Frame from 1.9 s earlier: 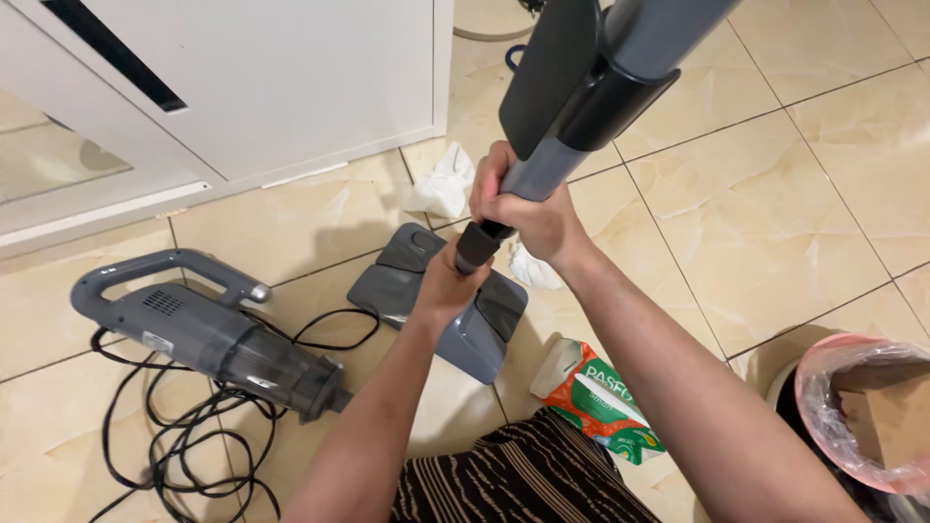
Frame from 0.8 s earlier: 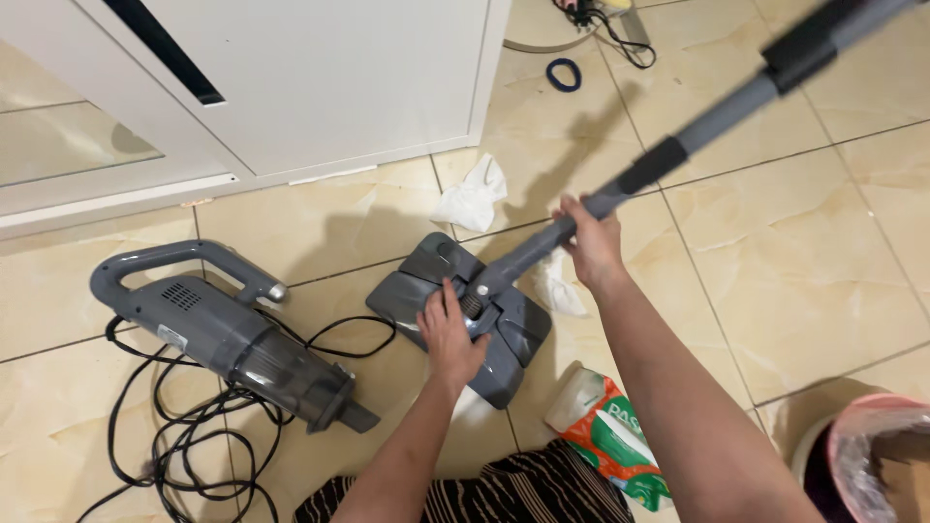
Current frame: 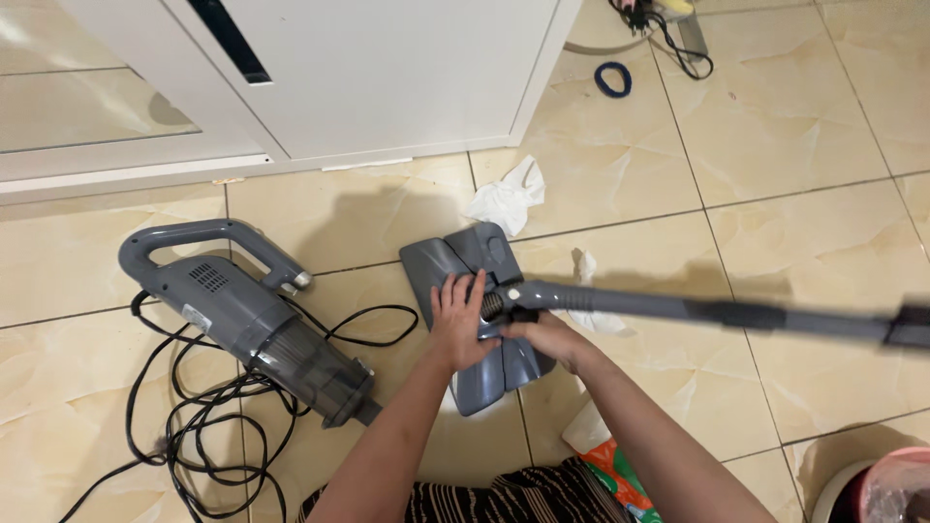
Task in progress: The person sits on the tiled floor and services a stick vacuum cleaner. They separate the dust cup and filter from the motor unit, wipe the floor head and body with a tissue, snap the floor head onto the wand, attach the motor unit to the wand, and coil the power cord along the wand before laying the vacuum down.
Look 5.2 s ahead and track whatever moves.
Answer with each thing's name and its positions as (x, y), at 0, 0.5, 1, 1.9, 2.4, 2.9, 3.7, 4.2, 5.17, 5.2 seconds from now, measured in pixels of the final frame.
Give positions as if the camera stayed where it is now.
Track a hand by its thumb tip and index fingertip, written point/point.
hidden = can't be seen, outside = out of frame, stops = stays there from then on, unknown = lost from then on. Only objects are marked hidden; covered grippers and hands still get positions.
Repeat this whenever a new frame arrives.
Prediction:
grey vacuum wand: (741, 314) (730, 270) (713, 141) (686, 235) stops
grey vacuum floor head: (482, 312) (484, 317) (479, 315) (485, 369) stops
grey vacuum motor unit: (240, 312) (240, 312) (260, 311) (404, 258) (433, 244) hidden (283, 230) (600, 308) hidden hidden
black power cord: (218, 429) (218, 429) (218, 429) (218, 429) (218, 429) (218, 429) (218, 429) (218, 429) (344, 404) (341, 408)
left hand: (496, 346)/(480, 271) (436, 309)/(378, 288) (317, 307)/(300, 343) (513, 262)/(463, 286) (484, 337)/(447, 335) unknown
right hand: (501, 333)/(510, 314) (617, 256)/(621, 257) (576, 215)/(591, 203) (460, 290)/(493, 191) (465, 299)/(514, 185) (471, 319)/(584, 150) (620, 108)/(528, 111) outside (682, 20)/outside (699, 6)/outside

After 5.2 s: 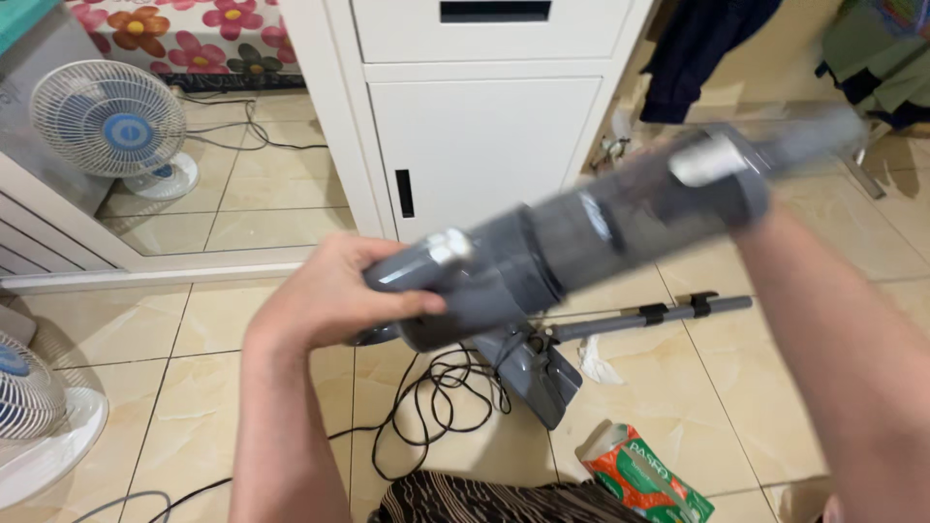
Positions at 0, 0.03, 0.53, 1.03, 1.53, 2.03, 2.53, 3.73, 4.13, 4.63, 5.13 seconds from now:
grey vacuum wand: (651, 315) (651, 315) (651, 315) (651, 315) (651, 315) (651, 315) (644, 313) (582, 385) stops
grey vacuum floor head: (530, 370) (530, 370) (530, 370) (530, 370) (530, 370) (530, 370) (508, 364) (417, 376) stops
grey vacuum motor unit: (516, 269) (518, 270) (436, 151) (463, 251) (484, 256) (434, 305) (459, 294) (502, 307) (499, 310) (492, 302) (492, 302)
crumpled white tissue: (536, 289) (536, 289) (536, 289) (536, 289) (536, 289) (536, 289) (536, 289) (536, 289) (536, 289) (525, 291) (531, 271)
small crumpled white tissue: (597, 360) (597, 360) (597, 360) (597, 360) (597, 360) (597, 360) (597, 360) (604, 361) (550, 304) hidden hidden
left hand: (434, 301)/(427, 276) (438, 307)/(432, 281) (398, 186)/(370, 171) (440, 264)/(423, 259) (478, 284)/(456, 275) (407, 353)/(385, 344) (415, 353)/(393, 338) (496, 369)/(497, 339) (500, 380)/(498, 348) (483, 314)/(477, 332) (523, 287)/(539, 280)
right hand: (623, 197)/(620, 181) (629, 193)/(627, 179) (550, 269)/(558, 295) (539, 206)/(516, 185) (578, 232)/(566, 255) (600, 321)/(599, 327) (553, 344)/(564, 345) (576, 400)/(574, 391) (575, 321)/(570, 332) (529, 286)/(527, 283) (525, 266)/(534, 260)

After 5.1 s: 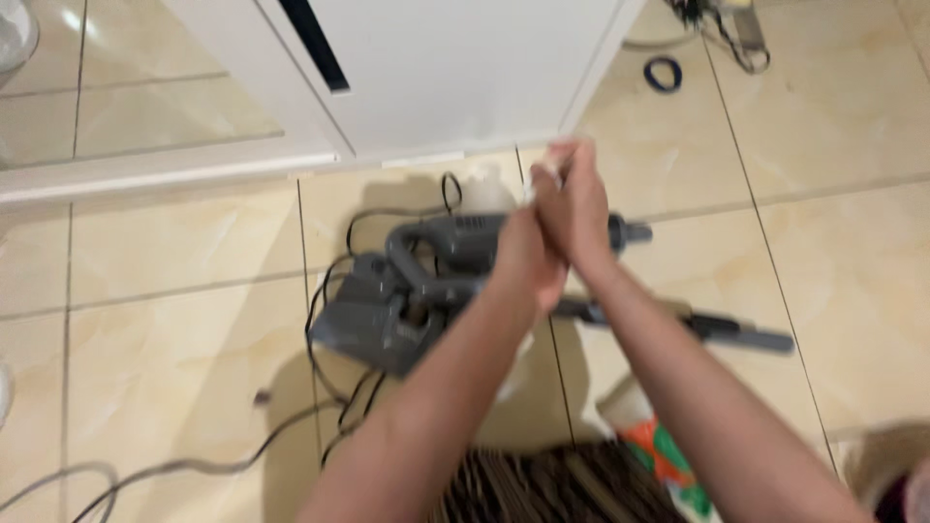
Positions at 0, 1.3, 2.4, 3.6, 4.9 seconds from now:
grey vacuum motor unit: (472, 244) (472, 244) (496, 227) (550, 265) (534, 229)
black power cord: (334, 400) (334, 400) (334, 400) (334, 400) (355, 436)
crumpled white tissue: (549, 174) (647, 359) (542, 358) (523, 375) (523, 375)
left hand: (536, 193)/(562, 180) (553, 207)/(550, 187) (497, 285)/(481, 253) (510, 333)/(483, 329) (472, 299)/(468, 278)
right hand: (541, 164)/(555, 150) (636, 186)/(590, 189) (531, 297)/(530, 290) (641, 207)/(630, 202) (657, 221)/(636, 194)

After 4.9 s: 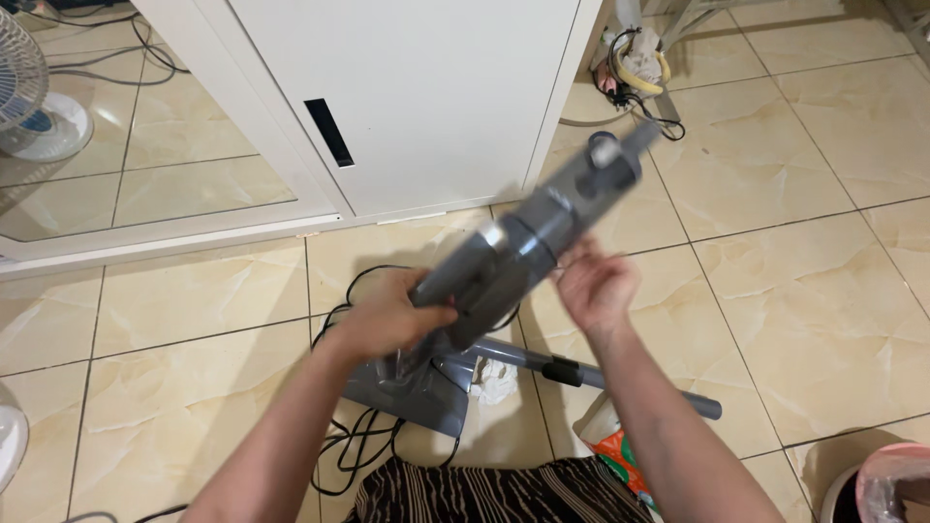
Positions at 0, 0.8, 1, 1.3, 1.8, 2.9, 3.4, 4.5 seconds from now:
grey vacuum wand: (567, 372) (567, 372) (567, 372) (590, 373) (674, 190) (516, 282) (510, 266) (507, 229)
grey vacuum floor head: (414, 385) (414, 385) (414, 385) (414, 385) (509, 330) (672, 260) (680, 261) (694, 266)
grey vacuum motor unit: (501, 264) (404, 178) (419, 217) (432, 274) (416, 270) (428, 293) (407, 292) (414, 381)
black power cord: (356, 439) (503, 240) (362, 424) (537, 282) stops
left hand: (452, 320)/(450, 306) (328, 228)/(322, 236) (344, 274)/(344, 270) (398, 308)/(388, 309) (380, 312)/(368, 321) (409, 283)/(377, 284) (462, 297)/(448, 252) (495, 373)/(472, 331)
right hand: (603, 257)/(585, 236) (611, 187)/(643, 176) (552, 235)/(545, 250) (550, 339)/(531, 351) (628, 228)/(633, 223) (587, 295)/(587, 278) (530, 301)/(515, 301) (516, 237)/(513, 243)

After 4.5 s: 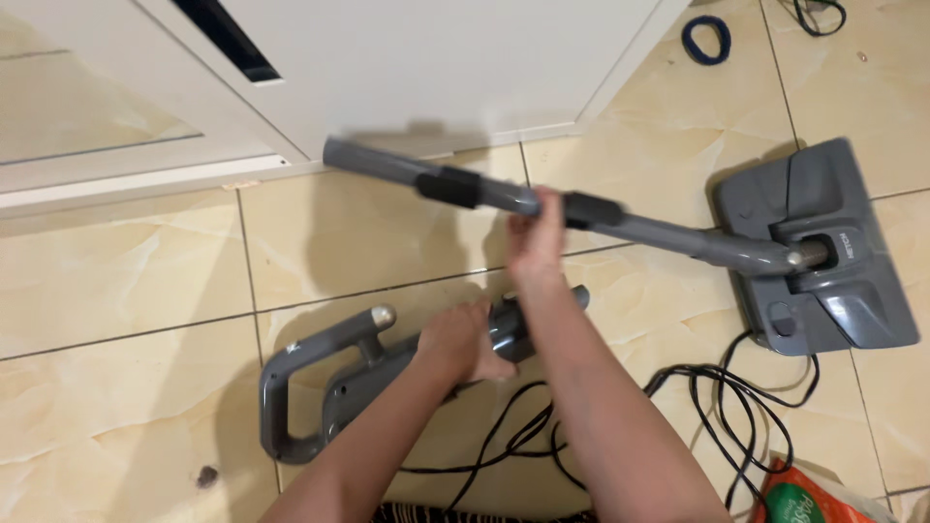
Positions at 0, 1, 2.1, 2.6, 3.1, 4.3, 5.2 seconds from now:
grey vacuum wand: (559, 208) (780, 273) (772, 309) (792, 326) (835, 326) (785, 309) (816, 303)
grey vacuum floor head: (817, 250) (910, 170) outside outside outside outside outside
grey vacuum motor unit: (407, 370) (337, 396) (340, 343) (351, 377) (354, 371) (342, 388) (364, 348)
left hand: (513, 377)/(482, 312) (456, 411)/(444, 329) (466, 353)/(474, 277) (509, 400)/(499, 312) (528, 383)/(521, 291) (511, 398)/(486, 321) (333, 396)/(280, 366)
right hand: (547, 182)/(542, 190) (778, 241)/(802, 237) (708, 293)/(642, 282) (646, 283)/(625, 288) (646, 273)/(634, 289) (606, 282)/(599, 294) (602, 234)/(588, 240)

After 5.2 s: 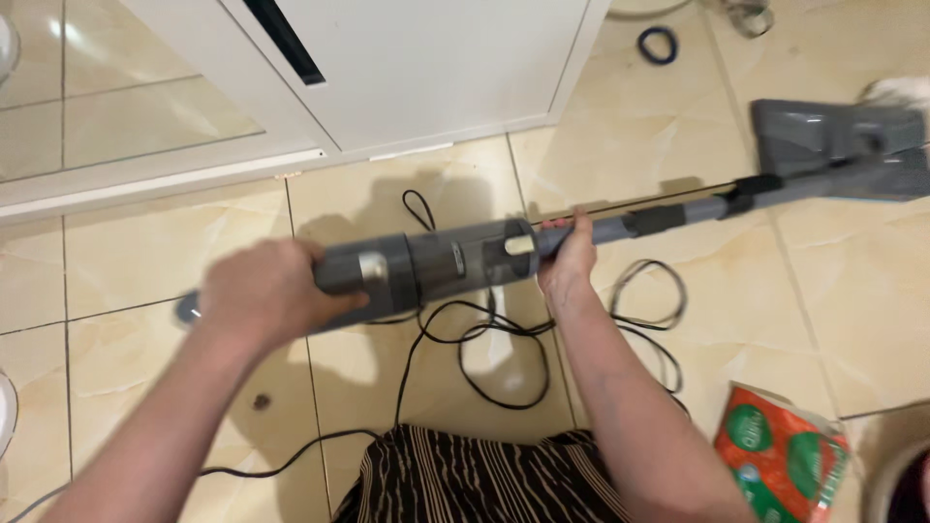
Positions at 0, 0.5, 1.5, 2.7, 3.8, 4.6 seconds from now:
grey vacuum wand: (695, 211) (847, 227) hidden hidden outside hidden
grey vacuum floor head: (840, 148) outside hidden hidden outside hidden
grey vacuum motor unit: (381, 279) (429, 224) hidden hidden (432, 252) hidden
left hand: (358, 310)/(320, 292) (437, 202)/(419, 135) unknown
right hand: (583, 211)/(573, 218) (500, 246)/(537, 110) unknown

